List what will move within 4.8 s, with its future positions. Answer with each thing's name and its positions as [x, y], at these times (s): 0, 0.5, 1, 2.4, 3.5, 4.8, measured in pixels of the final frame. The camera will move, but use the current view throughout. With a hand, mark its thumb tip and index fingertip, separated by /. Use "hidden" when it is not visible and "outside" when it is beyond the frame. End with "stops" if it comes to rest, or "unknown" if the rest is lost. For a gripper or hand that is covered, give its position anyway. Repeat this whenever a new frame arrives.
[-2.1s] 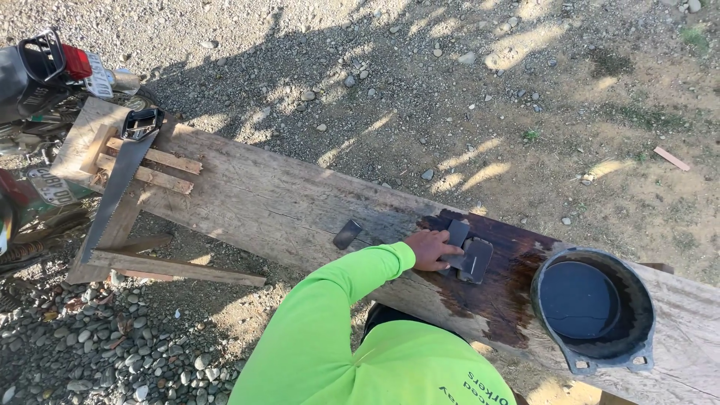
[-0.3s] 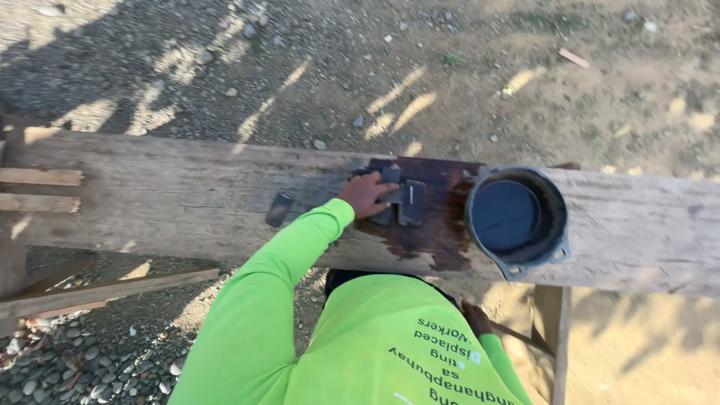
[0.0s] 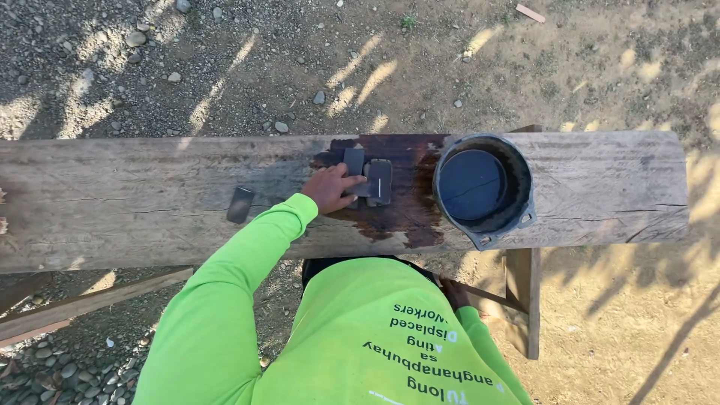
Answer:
long steel plane blade: [361, 187] [364, 185] [366, 181] [368, 197] [372, 190] [374, 332]
left hand: [354, 198]/[364, 179] [357, 197]/[366, 176] [359, 195]/[367, 173] [360, 207]/[370, 186] [365, 201]/[374, 181] [346, 328]/[392, 289]
right hand: [440, 273]/[436, 280] [441, 275]/[438, 281] [446, 276]/[443, 284] [443, 277]/[440, 283] [447, 277]/[444, 282] [424, 349]/[355, 317]

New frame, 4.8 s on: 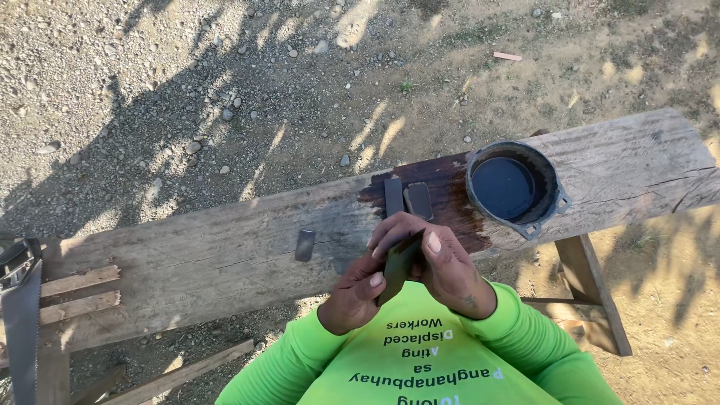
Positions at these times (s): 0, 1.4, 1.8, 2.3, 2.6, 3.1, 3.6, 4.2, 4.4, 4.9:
long steel plane blade: [398, 266] [409, 308] [416, 317] [417, 315] [416, 315] [413, 303] [395, 288] [399, 282] [402, 272] [426, 238]
left hand: [376, 276]/[408, 247] [389, 335]/[416, 311] [393, 339]/[411, 319] [395, 340]/[415, 312] [395, 340]/[418, 309] [389, 330]/[408, 296] [382, 316]/[394, 282] [392, 321]/[391, 289] [395, 310]/[393, 281] [415, 265]/[428, 244]
right hand: [432, 233]/[380, 251] [439, 344]/[389, 320] [456, 327]/[393, 331] [465, 311]/[390, 329] [460, 307]/[389, 326] [447, 290]/[389, 313] [430, 254]/[380, 296] [414, 222]/[392, 291] [416, 217]/[394, 285] [456, 196]/[414, 254]

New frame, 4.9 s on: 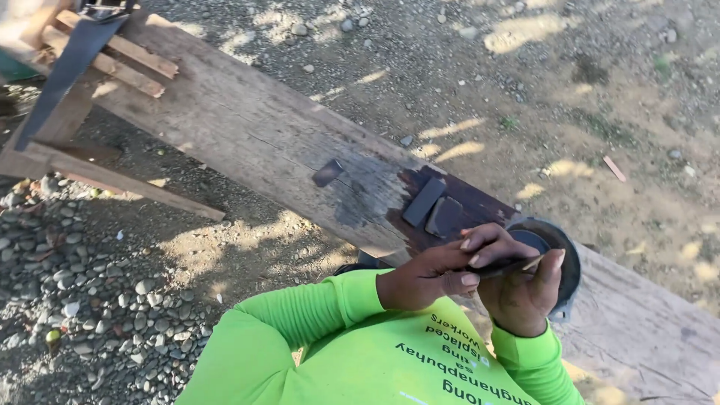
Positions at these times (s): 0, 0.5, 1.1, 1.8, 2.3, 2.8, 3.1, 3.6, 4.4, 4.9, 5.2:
long steel plane blade: [501, 268] [499, 264] [498, 275] [502, 277] [499, 276] [497, 278] [500, 281] [503, 284] [495, 282] stops
left hand: [471, 281]/[492, 274] [481, 273]/[503, 267] [468, 279]/[491, 276] [475, 283]/[501, 273] [481, 286]/[506, 277] [477, 285]/[498, 276] [480, 288]/[502, 279] [485, 288]/[510, 280] [476, 284]/[496, 276] stops
right hand: [567, 256]/[479, 272] [577, 256]/[495, 264] [568, 271]/[490, 268] [561, 282]/[492, 270] [557, 286]/[492, 268] [552, 290]/[494, 261] [557, 287]/[497, 265] [563, 280]/[492, 264] [553, 276]/[485, 256] stops

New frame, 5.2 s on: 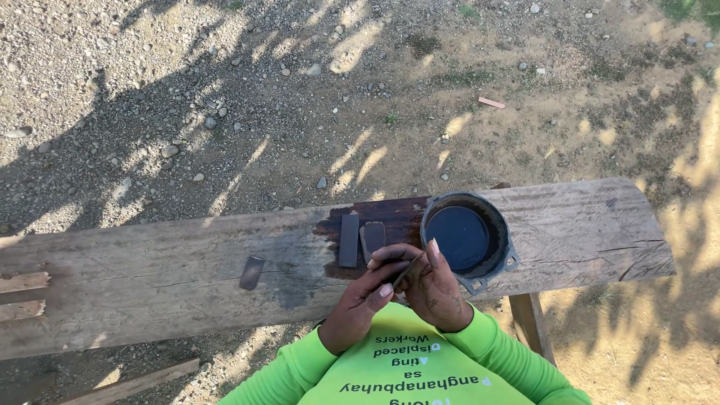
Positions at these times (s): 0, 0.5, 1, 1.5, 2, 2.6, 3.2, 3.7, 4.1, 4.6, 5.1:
long steel plane blade: [402, 273] [401, 274] [403, 272] [403, 273] [291, 253] [281, 261] stops
short steel plane blade: [252, 272] [252, 272] [252, 272] [252, 272] [252, 272] [248, 263] [254, 253] [422, 200] [445, 200] [454, 198] [399, 219]
left hand: [389, 287]/[407, 265] [389, 288]/[406, 265] [391, 287]/[407, 264] [390, 285]/[408, 264] [290, 257]/[292, 253] [272, 266]/[258, 263] [270, 251]/[257, 250] [414, 207]/[416, 197] [436, 204]/[438, 198] [441, 205]/[439, 198] [390, 223]/[395, 216]
right hand: [437, 238]/[381, 255] [439, 238]/[382, 258] [443, 238]/[386, 257] [438, 240]/[384, 259] [438, 257]/[402, 262] [447, 256]/[415, 266] [431, 269]/[416, 275] [443, 305]/[437, 317] [456, 355]/[444, 368] [444, 345]/[441, 352] [428, 213]/[393, 202]

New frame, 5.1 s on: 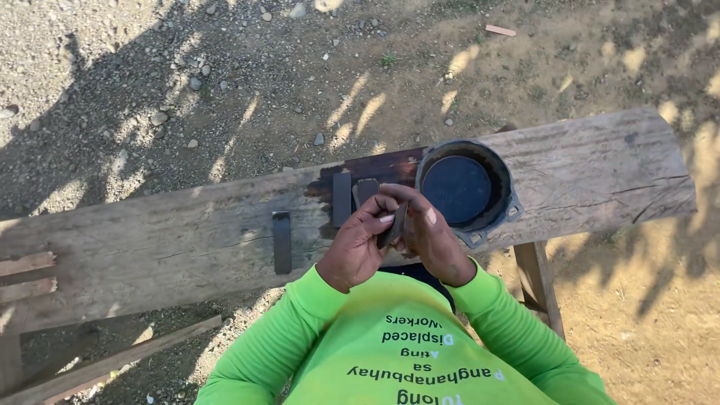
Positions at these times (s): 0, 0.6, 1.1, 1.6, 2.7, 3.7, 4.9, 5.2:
short steel plane blade: [391, 226] [366, 264] [363, 267] [369, 286] [357, 245] [367, 231] stops
left hand: [386, 216]/[391, 208] [369, 250]/[372, 236] [367, 254]/[371, 240] [374, 274]/[377, 257] [351, 240]/[353, 221] [367, 234]/[361, 228] [373, 233]/[367, 226] [370, 230]/[363, 222]
right hand: [427, 208]/[389, 191] [389, 249]/[339, 218] [385, 256]/[337, 220] [404, 285]/[335, 236] [408, 196]/[349, 189] [370, 257]/[371, 223] [378, 250]/[374, 222] [378, 249]/[373, 220]

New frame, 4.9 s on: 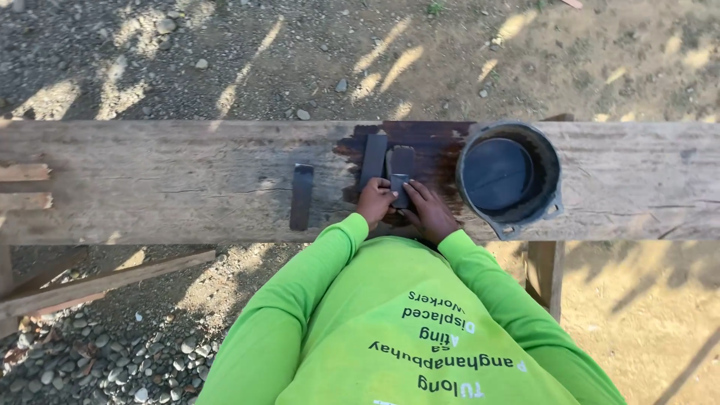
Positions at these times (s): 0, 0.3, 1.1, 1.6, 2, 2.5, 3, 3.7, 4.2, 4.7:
short steel plane blade: [399, 191] [399, 189] [402, 191] [404, 172] [402, 193] [405, 188] [406, 171] [406, 181] [407, 169] [406, 166]
left hand: [398, 193]/[391, 184] [397, 190]/[390, 180] [398, 200]/[393, 174] [400, 182]/[394, 157] [398, 202]/[392, 177] [399, 196]/[394, 171] [401, 180]/[396, 157] [400, 191]/[395, 167] [401, 180]/[396, 157] [400, 177]/[395, 153]
right hand: [406, 213]/[407, 183] [406, 212]/[406, 181] [406, 210]/[408, 181] [408, 193]/[411, 165] [406, 212]/[408, 184] [409, 207]/[411, 181] [409, 192]/[412, 165] [410, 202]/[412, 175] [411, 191]/[413, 165] [411, 188]/[413, 162]

